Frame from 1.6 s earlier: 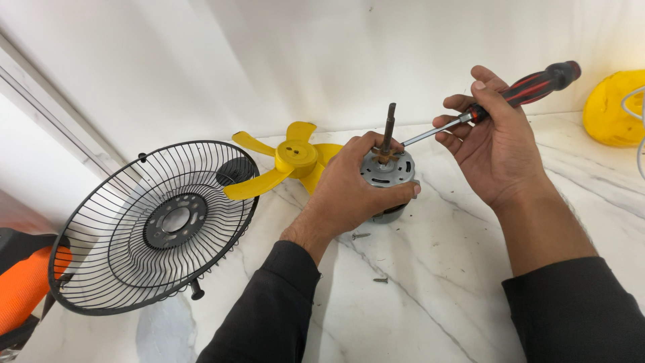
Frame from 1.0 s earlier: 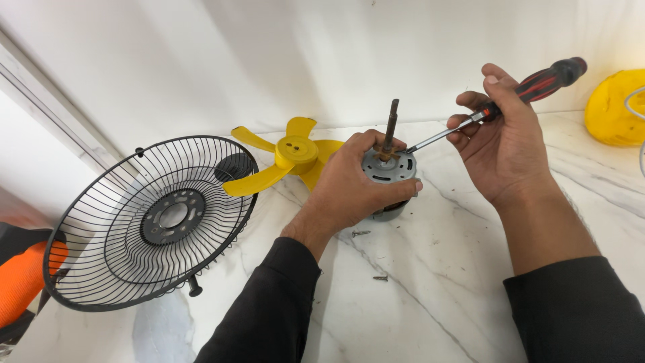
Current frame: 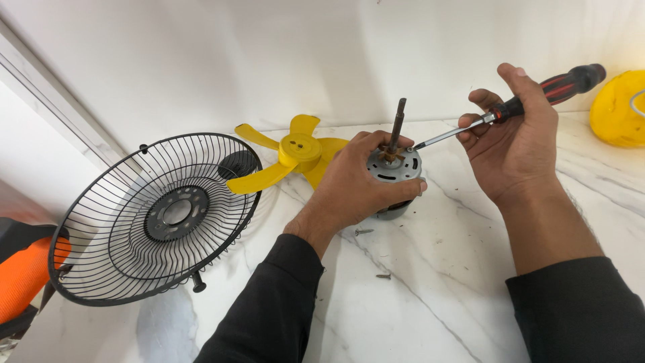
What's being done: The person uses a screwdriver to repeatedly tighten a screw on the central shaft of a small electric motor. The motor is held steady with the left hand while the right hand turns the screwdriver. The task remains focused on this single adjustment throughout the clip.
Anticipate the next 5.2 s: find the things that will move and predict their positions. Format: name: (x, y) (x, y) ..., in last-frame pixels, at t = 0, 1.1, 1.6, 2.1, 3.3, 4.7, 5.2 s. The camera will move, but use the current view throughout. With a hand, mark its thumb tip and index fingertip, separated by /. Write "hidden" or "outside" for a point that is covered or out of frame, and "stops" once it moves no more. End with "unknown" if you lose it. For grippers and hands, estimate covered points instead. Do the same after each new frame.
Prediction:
red and black screwdriver: (509, 109) (510, 112) (518, 107) (511, 111) (459, 152) (458, 149) (453, 150)
left hand: (425, 189)/(407, 149) (426, 192)/(409, 146) (401, 152)/(396, 106) (398, 144)/(389, 111) (409, 147)/(394, 92) (415, 139)/(385, 89) (418, 135)/(387, 95)
right hand: (519, 70)/(503, 71) (518, 73)/(498, 64) (564, 62)/(508, 72) (522, 67)/(493, 68) (416, 141)/(416, 122) (417, 156)/(415, 108) (410, 158)/(407, 113)

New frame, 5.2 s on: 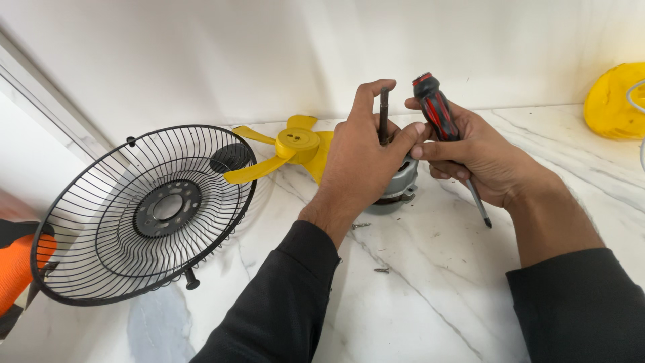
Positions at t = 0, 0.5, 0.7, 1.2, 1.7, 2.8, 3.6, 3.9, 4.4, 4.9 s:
left hand: (421, 131)/(388, 90) (410, 149)/(394, 80) (420, 147)/(395, 80) (411, 147)/(402, 85) (411, 143)/(402, 83) (410, 140)/(387, 86) (412, 141)/(397, 92) (415, 140)/(399, 89) (412, 148)/(400, 84) (418, 142)/(401, 86)
right hand: (412, 155)/(407, 110) (427, 146)/(420, 112) (425, 148)/(419, 111) (424, 151)/(416, 117) (422, 148)/(420, 109) (415, 155)/(411, 118) (416, 143)/(410, 121) stops

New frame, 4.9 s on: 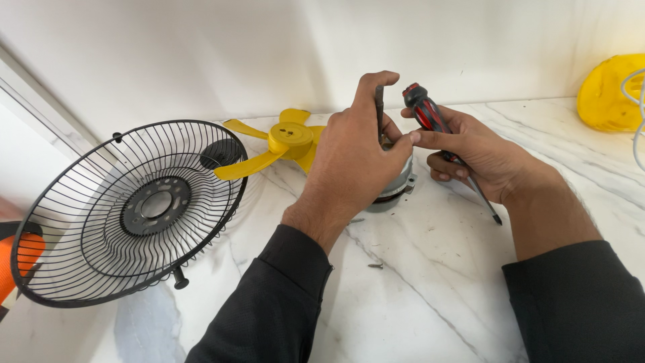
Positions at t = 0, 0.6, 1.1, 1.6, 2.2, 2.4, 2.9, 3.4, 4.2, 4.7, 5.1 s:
left hand: (411, 140)/(393, 81) (404, 142)/(390, 78) (416, 140)/(396, 78) (414, 140)/(395, 80) (412, 143)/(390, 66) (414, 141)/(386, 68) (419, 145)/(396, 75) (412, 150)/(394, 61) (409, 154)/(392, 65) (410, 147)/(385, 69) (407, 147)/(385, 63)
right hand: (408, 138)/(405, 122) (407, 139)/(405, 121) (408, 136)/(404, 123) (408, 139)/(406, 123) (410, 137)/(407, 127) (411, 134)/(406, 128) (415, 130)/(405, 137) (416, 125)/(408, 137) (415, 146)/(406, 125) (413, 148)/(407, 127) (408, 149)/(411, 135)

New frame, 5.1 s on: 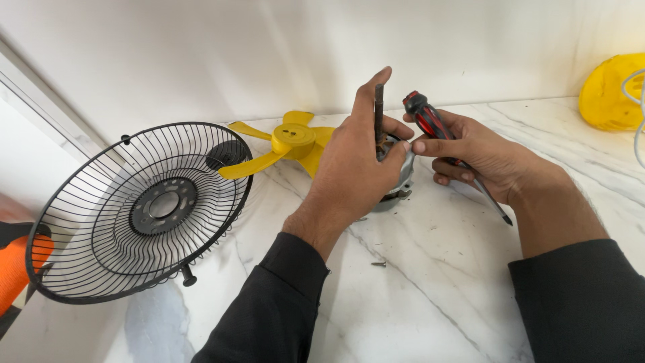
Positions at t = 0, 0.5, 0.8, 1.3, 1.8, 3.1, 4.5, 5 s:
red and black screwdriver: (457, 156) (458, 157) (458, 157) (456, 156) (483, 115) (479, 89) (477, 86) (474, 86)
grey electric motor with shaft: (384, 171) (382, 172) (383, 172) (383, 172) (392, 168) (378, 155) (374, 154) (372, 155)
left hand: (406, 147)/(384, 66) (412, 146)/(384, 77) (406, 154)/(377, 72) (416, 144)/(378, 77) (425, 163)/(389, 95) (400, 161)/(395, 133) (398, 160)/(390, 138) (399, 143)/(387, 144)
right hand: (409, 149)/(412, 135) (412, 147)/(407, 128) (411, 149)/(407, 128) (407, 147)/(404, 127) (479, 76)/(462, 73) (514, 52)/(477, 61) (510, 49)/(477, 56) (504, 51)/(473, 58)

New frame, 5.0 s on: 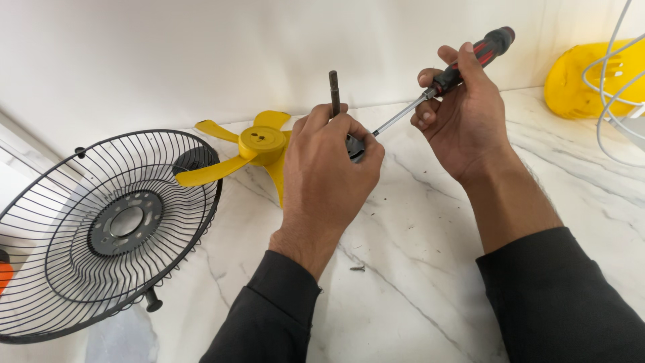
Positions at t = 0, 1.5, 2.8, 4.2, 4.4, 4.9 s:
red and black screwdriver: (443, 82) (442, 79) (451, 82) (458, 82) (457, 81) (461, 77)
grey electric motor with shaft: (344, 155) (343, 153) (348, 151) (358, 146) stops
left hand: (371, 142)/(359, 143) (360, 133)/(350, 143) (365, 132)/(367, 130) (369, 126)/(371, 122) (370, 126)/(372, 123) (383, 120)/(368, 117)
right hand: (471, 45)/(442, 53) (448, 52)/(439, 59) (459, 56)/(447, 54) (459, 65)/(457, 53) (455, 65)/(456, 54) (457, 66)/(457, 46)

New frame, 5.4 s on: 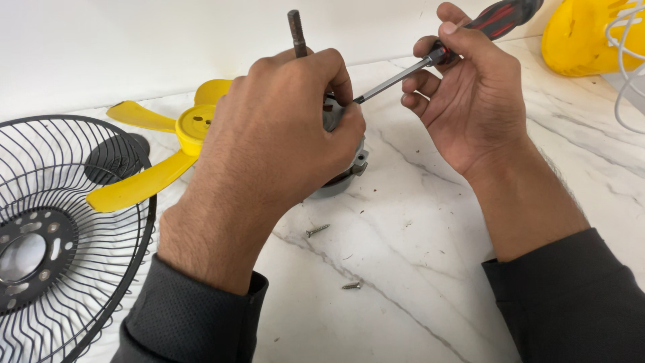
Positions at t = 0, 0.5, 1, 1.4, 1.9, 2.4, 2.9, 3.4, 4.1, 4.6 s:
red and black screwdriver: (450, 47) (441, 49) (436, 52) (437, 53) (443, 52) (453, 58) (450, 59) (449, 58) (449, 49) (448, 50)
left hand: (342, 114)/(332, 109) (362, 100)/(337, 103) (353, 103)/(338, 102) (346, 106)/(339, 103) (352, 111)/(348, 105) (335, 98)/(330, 96) (335, 99)/(325, 99) (329, 107)/(333, 107) (327, 101)/(322, 100) (333, 99)/(316, 94)
right hand: (451, 32)/(443, 11) (437, 41)/(432, 12) (432, 44)/(425, 14) (434, 44)/(427, 19) (440, 44)/(433, 17) (454, 37)/(447, 19) (451, 37)/(442, 19) (454, 34)/(444, 19) stops

